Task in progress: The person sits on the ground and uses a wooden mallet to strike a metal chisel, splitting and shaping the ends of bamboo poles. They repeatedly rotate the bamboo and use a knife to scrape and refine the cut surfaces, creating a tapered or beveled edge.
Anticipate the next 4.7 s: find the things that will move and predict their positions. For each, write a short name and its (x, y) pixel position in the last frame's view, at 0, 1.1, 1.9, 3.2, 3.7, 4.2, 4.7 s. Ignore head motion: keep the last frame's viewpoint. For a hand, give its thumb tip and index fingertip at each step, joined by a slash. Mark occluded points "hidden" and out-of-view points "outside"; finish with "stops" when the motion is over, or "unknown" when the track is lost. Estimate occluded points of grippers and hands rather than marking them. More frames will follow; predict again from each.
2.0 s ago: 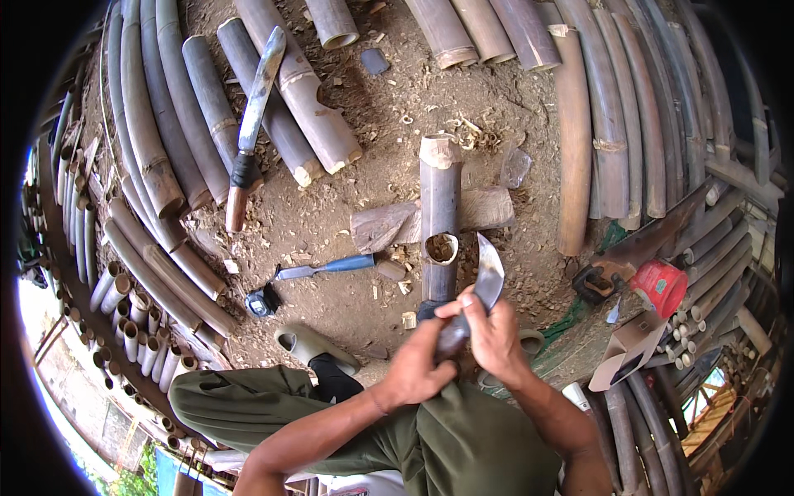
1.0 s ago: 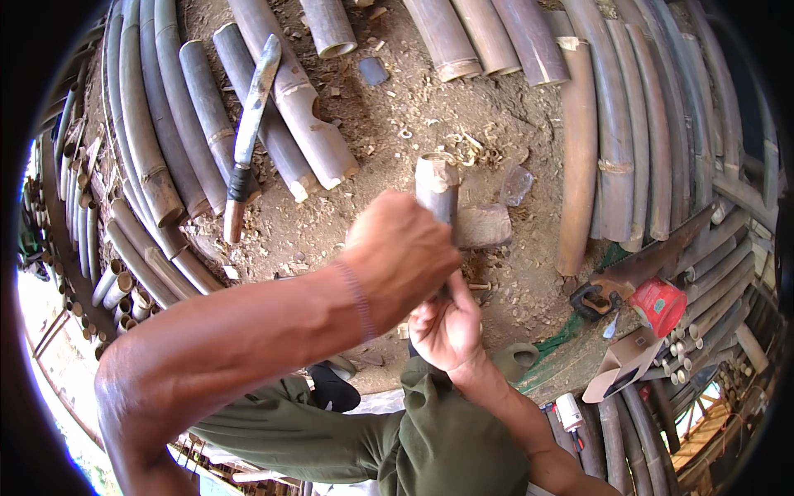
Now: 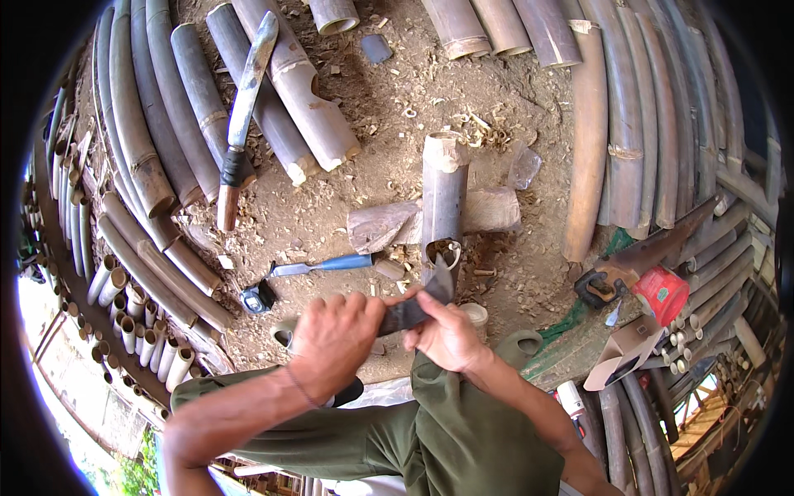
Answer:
curved carving knife with dark handle: (409, 311) (430, 315) (412, 268) (479, 300) (440, 308) (510, 254) (485, 303)
left hand: (368, 331)/(369, 316) (412, 354)/(406, 333) (364, 259)/(358, 259) (470, 287)/(486, 299) (436, 293)/(427, 300) (457, 258)/(487, 278) (475, 373)/(461, 315)
right hand: (430, 291)/(408, 291) (432, 294)/(425, 306) (429, 261)/(410, 250) (485, 314)/(479, 294) (421, 325)/(431, 302) (489, 272)/(490, 260) (477, 287)/(473, 300)

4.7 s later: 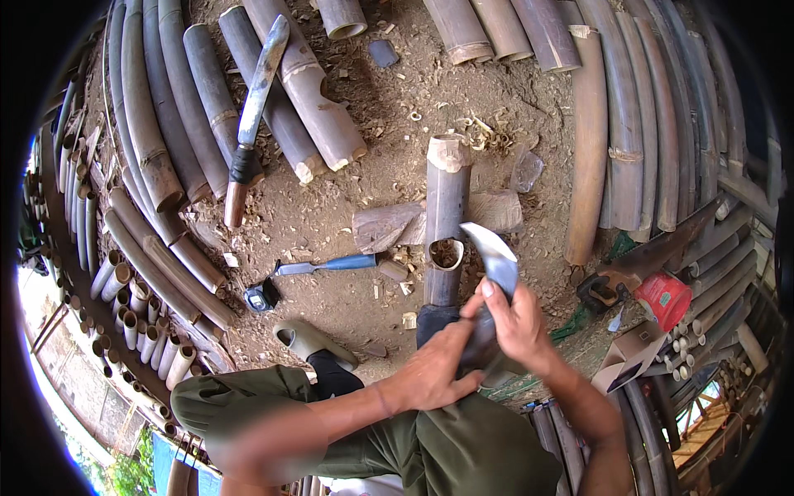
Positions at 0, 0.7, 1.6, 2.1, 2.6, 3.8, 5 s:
curved carving knife with dark handle: (490, 304) (420, 302) outside (537, 476) (536, 438) (465, 398) (432, 383)
left hand: (478, 373)/(466, 315) (388, 346)/(387, 325) (497, 370)/(500, 326) (466, 277)/(433, 240) (468, 268)/(442, 240) (460, 279)/(453, 245) (453, 271)/(451, 247)
right hand: (483, 286)/(479, 300) (427, 298)/(416, 299) (516, 345)/(530, 318) (531, 263)/(538, 253) (510, 256)/(516, 252) (447, 364)/(446, 350) (450, 355)/(445, 345)

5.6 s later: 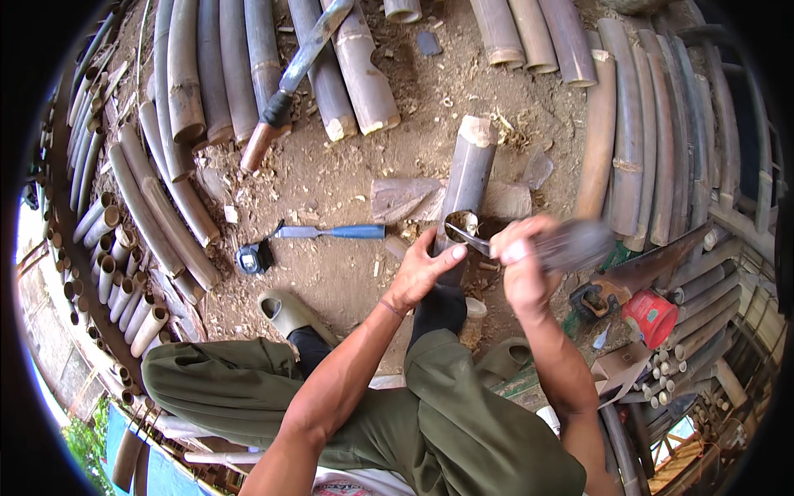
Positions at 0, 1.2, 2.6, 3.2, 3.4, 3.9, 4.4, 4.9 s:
curved carving knife with dark handle: (527, 248) (522, 274) (517, 297) stops
machete with wooden handle: (292, 79) (347, 54) (415, 77) stops
bamboo pole with round carved hole: (460, 221) (453, 243) stops
short dark bamboo tube with tapered ends: (323, 66) (323, 66) (557, 208) (536, 269) (538, 274) (554, 314) (552, 311) (559, 295)
frayed wooden club mallet: hidden hidden (469, 304) (576, 365) (730, 438) (690, 367) (688, 379) (737, 417)
left hand: (464, 245)/(449, 228) (338, 134)/(317, 130) (573, 266)/(578, 170) (543, 296)/(555, 237) (546, 311)/(574, 222) (592, 332)/(630, 234) (624, 333)/(654, 242) (610, 320)/(636, 241)
right hand: (501, 250)/(505, 244) (512, 291)/(535, 267) (455, 352)/(477, 332) (526, 430)/(578, 374) outside/(700, 461) unknown

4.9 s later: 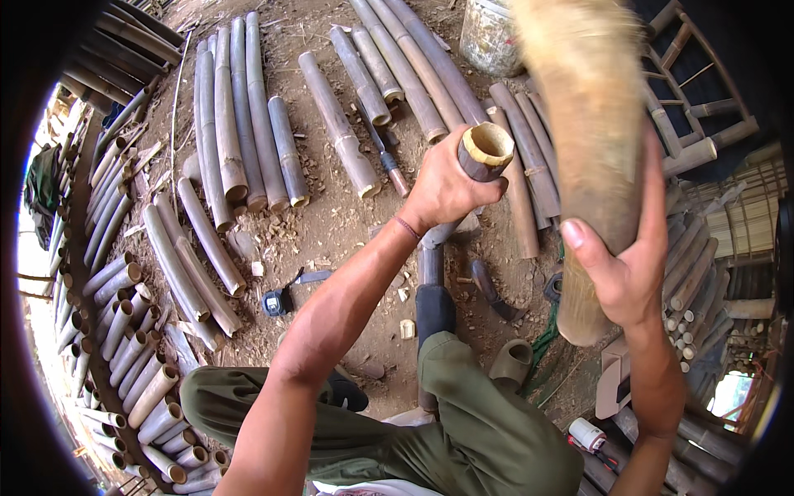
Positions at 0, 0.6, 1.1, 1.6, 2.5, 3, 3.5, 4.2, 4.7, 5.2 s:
curved carving knife with dark handle: (489, 291) (489, 291) (489, 291) (489, 291) (489, 291) (544, 268) (468, 291) (538, 260) (494, 292) (494, 292)
bamboo pole with round carved hole: (431, 265) (431, 265) (431, 265) (431, 265) (431, 265) (431, 265) (431, 265) (431, 265) (433, 303) (429, 296)
short dark bamboo tube with tapered ends: (465, 184) (462, 186) (466, 187) (461, 189) (383, 205) (445, 195) (436, 190) (426, 184) (390, 204) (345, 253)
frayed wooden club mallet: (595, 143) (543, 164) (620, 149) (547, 173) (543, 327) stops
left hand: (500, 186)/(489, 150) (500, 186)/(489, 149) (502, 190)/(489, 153) (500, 189)/(489, 149) (349, 183)/(340, 159) (475, 192)/(452, 156) (466, 187)/(445, 167) (456, 186)/(434, 149) (405, 164)/(384, 151) (291, 238)/(298, 239)
right hand: (575, 226)/(630, 125) (567, 243)/(598, 139) (575, 243)/(642, 147) (559, 259)/(605, 155) (519, 322)/(544, 303) (533, 276)/(550, 259) (480, 303)/(481, 289) (531, 273)/(538, 264) (476, 366)/(491, 343) (429, 405)/(448, 384)

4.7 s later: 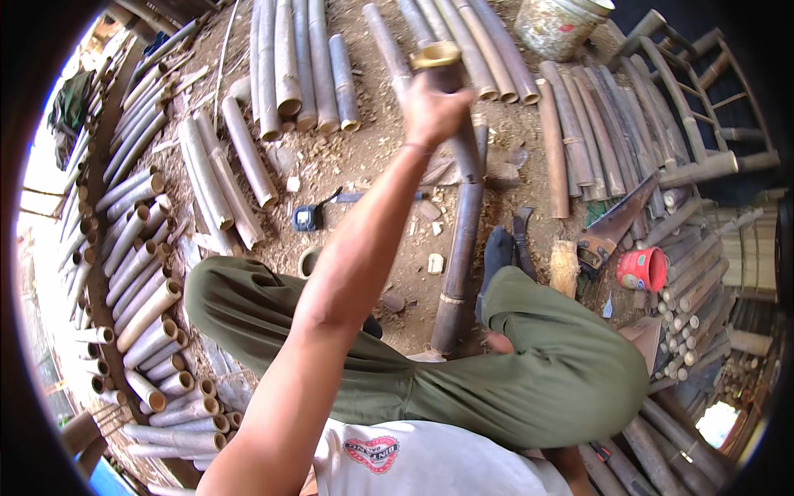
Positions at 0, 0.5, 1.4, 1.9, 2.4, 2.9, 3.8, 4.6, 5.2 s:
machete with wooden handle: (436, 90) (436, 90) (436, 90) (433, 97) (501, 76) (508, 123) (512, 183) (512, 192) (496, 192)
bamboo pole with round carved hole: (463, 242) (460, 236) (471, 217) stops
short dark bamboo tube with tapered ends: (454, 118) (383, 182) (389, 208) stops
long gray-brown bamboo pole: (202, 176) (202, 176) (202, 176) (202, 176) (202, 176) (202, 176) (202, 176) (210, 175) (196, 156)
left hand: (469, 93)/(449, 82) (330, 161)/(336, 165) (332, 183)/(327, 195) (460, 140)/(432, 144) (463, 145)/(469, 154) (396, 181)/(386, 186) (270, 187)/(270, 196) (241, 226)/(226, 232) (205, 189)/(210, 192)
right hand: (488, 324)/(506, 303) (437, 354)/(458, 337) (449, 317)/(462, 303) (528, 225)/(537, 207) (485, 124)/(461, 121) (671, 252)/(669, 245) (507, 217)/(523, 210) (504, 243)/(513, 225) (495, 228)/(507, 211)

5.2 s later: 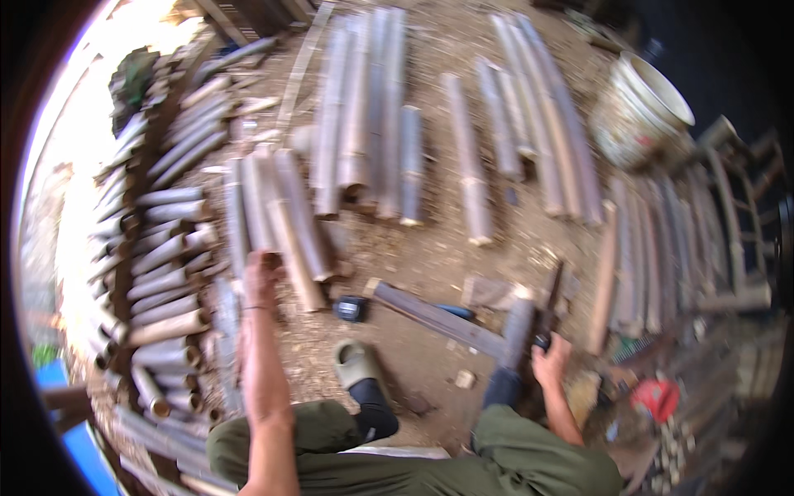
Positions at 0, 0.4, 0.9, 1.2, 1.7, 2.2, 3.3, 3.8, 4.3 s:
machete with wooden handle: (548, 316) (554, 321) (554, 321) (554, 321) (554, 321) (554, 321) (554, 321) (554, 321) (571, 326)
long gray-brown bamboo pole: (259, 213) (513, 215) (482, 260) (484, 254) (467, 258) (467, 257) (494, 264) (491, 205) (571, 300)
left hand: (264, 251)/(269, 254) (488, 361)/(495, 329) (497, 284)/(520, 255) (500, 275)/(485, 262) (432, 224)/(481, 245) (431, 217)/(480, 242) (524, 230)/(484, 201) (538, 237)/(520, 215) (582, 353)/(546, 297)
right hand: (538, 349)/(553, 335) (497, 307)/(494, 276) (534, 371)/(544, 319) (562, 335)/(582, 294) (519, 285)/(467, 302) (507, 305)/(466, 317) (493, 404)/(475, 391) (548, 328)/(569, 317) (554, 355)/(563, 342)

